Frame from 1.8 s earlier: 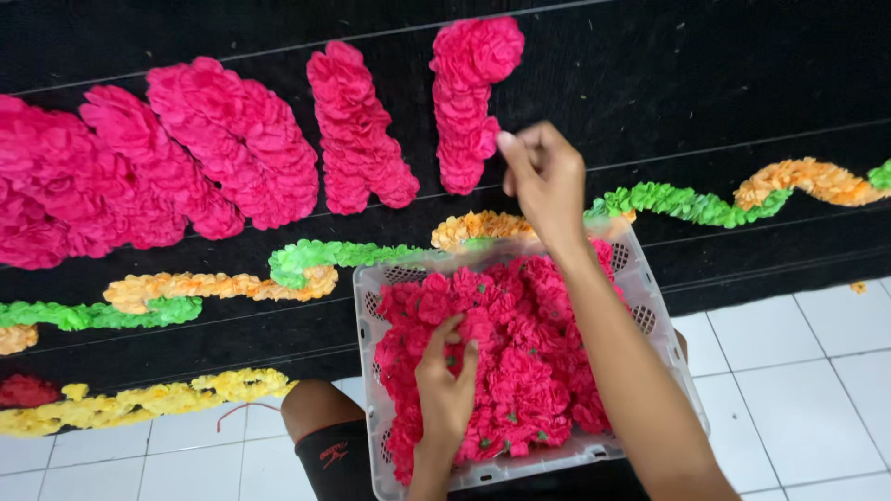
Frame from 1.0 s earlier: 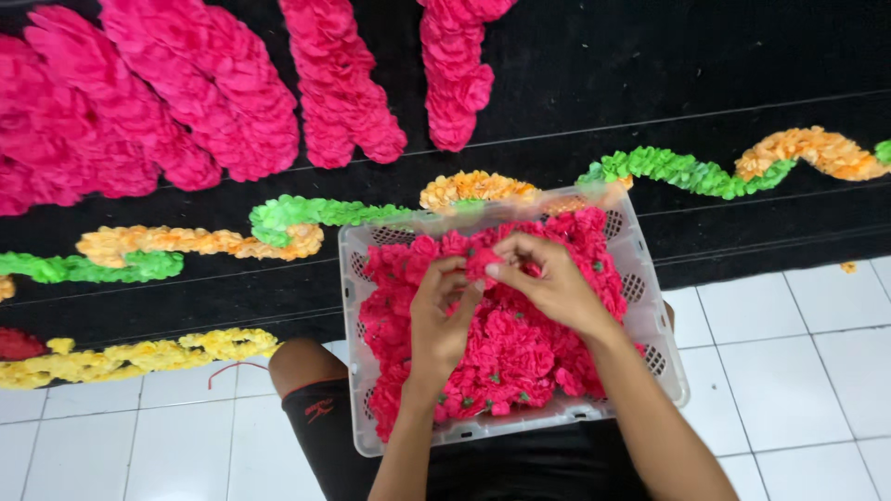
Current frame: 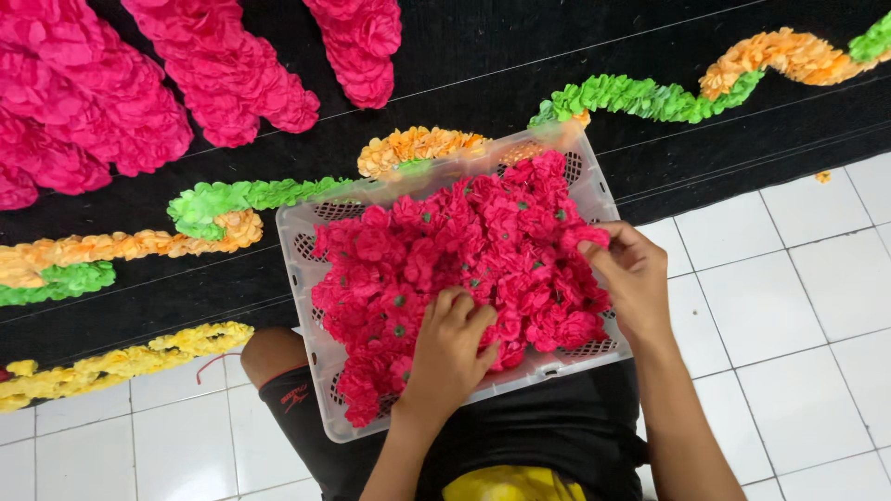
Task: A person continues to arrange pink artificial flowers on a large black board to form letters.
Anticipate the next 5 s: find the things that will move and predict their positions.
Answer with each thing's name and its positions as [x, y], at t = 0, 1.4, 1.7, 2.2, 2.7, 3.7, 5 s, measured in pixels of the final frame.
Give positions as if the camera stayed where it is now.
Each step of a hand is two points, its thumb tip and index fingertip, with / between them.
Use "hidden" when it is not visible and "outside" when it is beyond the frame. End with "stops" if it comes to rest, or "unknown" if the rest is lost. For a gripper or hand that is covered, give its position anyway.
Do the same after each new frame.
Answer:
pink artificial flower: [585, 242] [560, 309] [553, 295] [551, 296] [528, 275] [428, 67] [419, 58]
pink artificial flower: hidden hidden [368, 281] [364, 283] [385, 253] [396, 219] [448, 180]
left hand: [501, 354]/[493, 331] [338, 299]/[358, 269] [381, 300]/[364, 269] [385, 306]/[365, 276] [384, 271]/[379, 248] [402, 246]/[391, 227] [428, 208]/[414, 185]
right hand: [578, 250]/[583, 243] [559, 314]/[553, 299] [566, 299]/[552, 292] [546, 309]/[551, 295] [531, 281]/[538, 267] [425, 71]/[430, 60] [449, 177]/[450, 180]

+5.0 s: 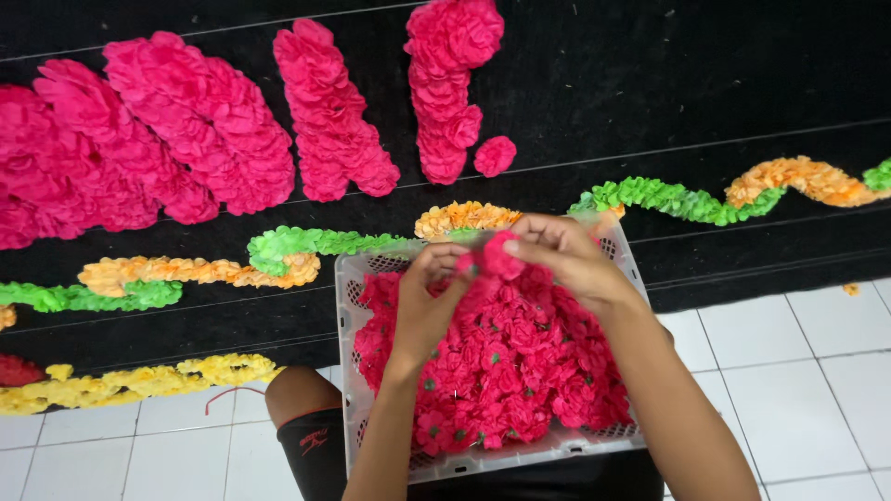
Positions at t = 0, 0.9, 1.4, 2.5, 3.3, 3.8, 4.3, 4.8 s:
pink artificial flower: [501, 256] [502, 139] [505, 140] hidden hidden hidden hidden hidden
pink artificial flower: [465, 264] [458, 234] [484, 215] [507, 133] [512, 131] [512, 131] hidden hidden
pink artificial flower: hidden hidden hidden hidden [519, 214] [543, 149] [518, 117] [508, 104]
pink artificial flower: hidden hidden hidden hidden [487, 228] [466, 230] [475, 221] [477, 211]
left hand: [477, 277]/[467, 256] [468, 255]/[466, 235] [478, 252]/[469, 231] [489, 234]/[494, 164] [498, 238]/[487, 213] [467, 244]/[467, 221] [468, 235]/[457, 228] [470, 226]/[465, 205]
right hand: [502, 254]/[502, 256] [498, 143]/[514, 138] [503, 215]/[498, 207] [499, 130]/[505, 128] [510, 225]/[514, 216] [535, 155]/[538, 152] [511, 123]/[518, 117] [510, 109]/[528, 109]

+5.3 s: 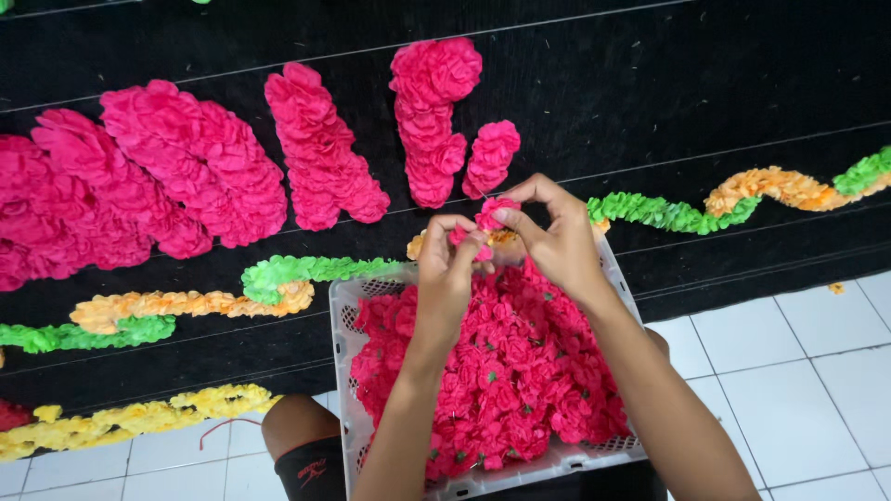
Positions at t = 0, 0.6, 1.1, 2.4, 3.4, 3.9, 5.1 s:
pink artificial flower: [497, 214] [515, 142] [507, 127] hidden hidden hidden hidden
pink artificial flower: [471, 242] [443, 246] [481, 225] [504, 112] hidden hidden hidden
left hand: [478, 242]/[473, 234] [454, 276]/[439, 233] [474, 241]/[462, 233] [496, 223]/[487, 164] [485, 445]/[458, 397] [434, 397]/[415, 398] [455, 450]/[443, 443]
right hand: [497, 220]/[501, 211] [506, 153]/[512, 146] [482, 237]/[503, 224] [515, 114]/[533, 123] [604, 399]/[579, 387] [538, 434]/[534, 428] [522, 370]/[516, 365]

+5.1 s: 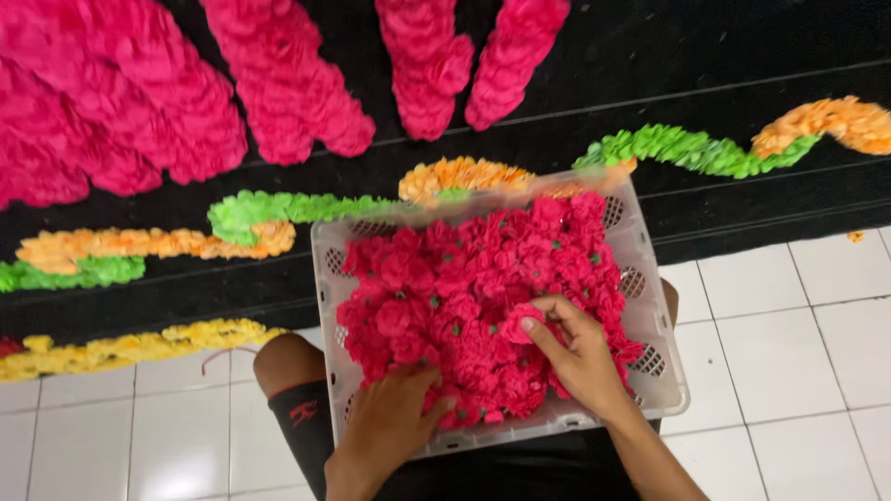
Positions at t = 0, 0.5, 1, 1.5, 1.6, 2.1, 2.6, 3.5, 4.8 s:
pink artificial flower: [522, 323] [558, 52] outside outside outside hidden hidden hidden hidden
pink artificial flower: hidden hidden [465, 269] [520, 180] [535, 191] outside outside outside hidden
pink artificial flower: hidden hidden hidden [457, 191] [478, 169] [500, 131] [527, 87] [618, 29] outside
pink artificial flower: hidden hidden hidden hidden hidden hidden hidden [520, 115] [455, 174]
left hand: [452, 406]/[439, 398] [430, 424]/[430, 391] [451, 293]/[445, 281] [491, 190]/[490, 170] [470, 172]/[466, 156] [505, 147]/[529, 40] [526, 112]/[507, 42] [562, 116]/[554, 38] [473, 180]/[472, 161]
right hand: [527, 330]/[521, 325] [557, 58]/[564, 66] outside [523, 188]/[519, 171] [535, 191]/[533, 184] outside outside [588, 55]/[618, 24] outside

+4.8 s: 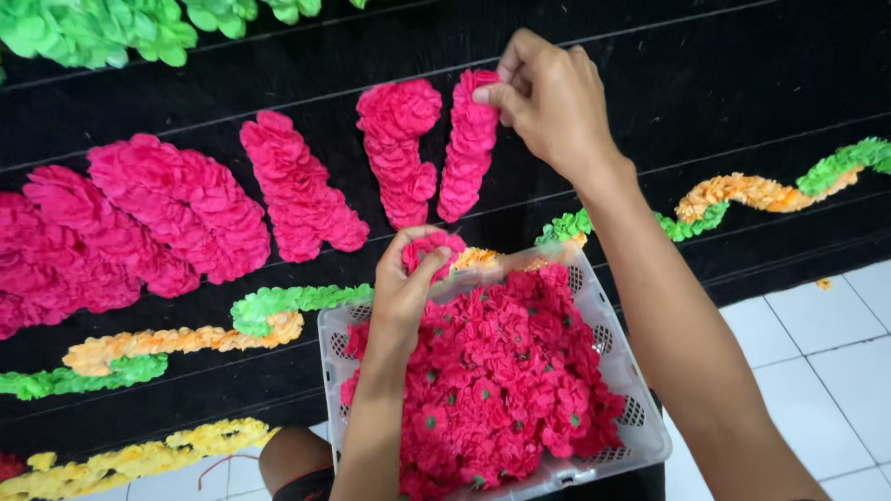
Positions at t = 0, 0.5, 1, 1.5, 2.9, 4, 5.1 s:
pink artificial flower: [433, 253] [440, 256] [530, 312] [529, 340] [494, 194] [495, 193] hidden
pink artificial flower: hidden hidden hidden hidden [471, 296] [523, 273] [499, 194]
pink artificial flower: hidden hidden hidden hidden hidden [456, 279] [485, 273]
left hand: [447, 256]/[445, 242] [445, 256]/[438, 253] [496, 373]/[498, 352] [407, 408]/[387, 372] [465, 313]/[461, 292] [470, 273]/[468, 259] [492, 279]/[474, 263]
right hand: [473, 98]/[509, 94] [487, 188]/[486, 204] [528, 322]/[530, 303] [529, 350]/[525, 338] [497, 201]/[502, 192] [520, 282]/[516, 273] [497, 198]/[498, 189]

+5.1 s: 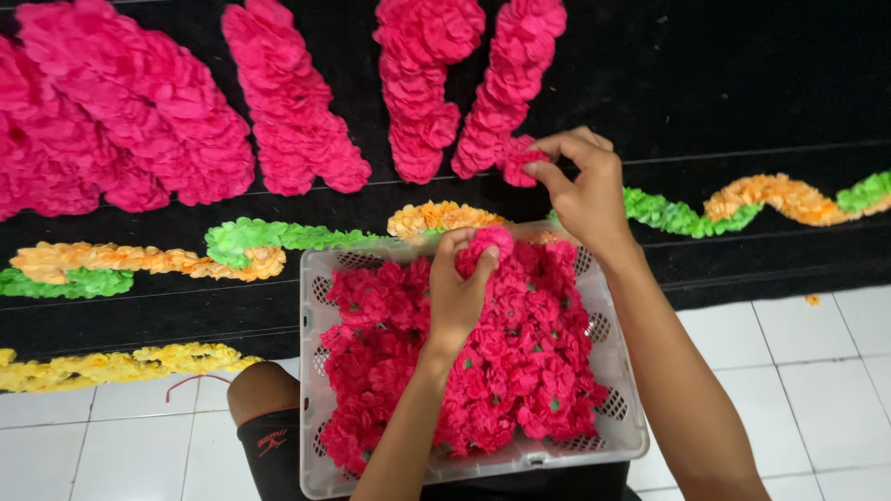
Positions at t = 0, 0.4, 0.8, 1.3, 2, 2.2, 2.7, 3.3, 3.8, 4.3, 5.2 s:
pink artificial flower: [490, 246] [491, 239] [529, 170] [521, 131] [520, 131] [520, 131] hidden hidden hidden hidden hidden
pink artificial flower: hidden hidden [477, 264] [482, 252] [510, 258] [496, 241] [522, 138] [536, 116] hidden hidden hidden
pink artificial flower: hidden hidden hidden hidden [487, 288] [477, 288] [476, 263] [487, 251] [540, 113] [534, 94] [532, 93]
pink artificial flower: hidden hidden hidden hidden hidden hidden hidden hidden hidden [496, 266] [486, 243]
left hand: [496, 254]/[479, 232] [491, 251]/[480, 237] [464, 245]/[469, 247] [481, 255]/[486, 237] [490, 239]/[502, 244] [483, 242]/[492, 242] [482, 279]/[479, 252] [480, 244]/[489, 246] [483, 316]/[480, 292] [497, 288]/[496, 268] [481, 257]/[472, 233]
right hand: [519, 165]/[523, 154] [530, 177]/[527, 187] [524, 191]/[531, 175] [520, 135]/[533, 125] [502, 273]/[496, 254] [496, 255]/[505, 258] [527, 147]/[532, 137] [495, 247]/[496, 218] [548, 124]/[550, 127] [526, 97]/[537, 98] [503, 278]/[502, 249]

